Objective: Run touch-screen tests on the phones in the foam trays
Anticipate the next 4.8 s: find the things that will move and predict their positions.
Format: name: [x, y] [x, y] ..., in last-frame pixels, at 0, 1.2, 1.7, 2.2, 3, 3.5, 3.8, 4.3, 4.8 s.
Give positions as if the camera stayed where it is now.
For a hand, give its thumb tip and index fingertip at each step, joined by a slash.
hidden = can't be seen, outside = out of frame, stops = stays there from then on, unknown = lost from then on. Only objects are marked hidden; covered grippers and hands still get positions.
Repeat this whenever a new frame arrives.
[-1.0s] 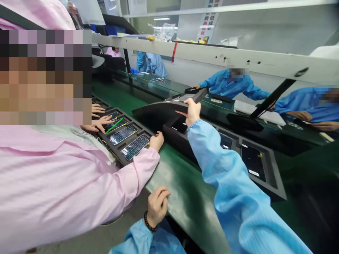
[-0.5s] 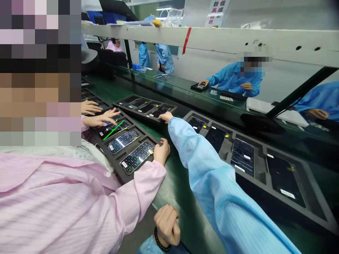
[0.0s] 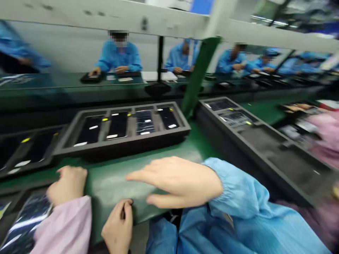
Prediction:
black foam tray with two lit phones: [265, 143] [325, 234] [191, 204] [177, 179] stops
left hand: [129, 200]/[130, 201] [196, 170]/[199, 168] outside unknown

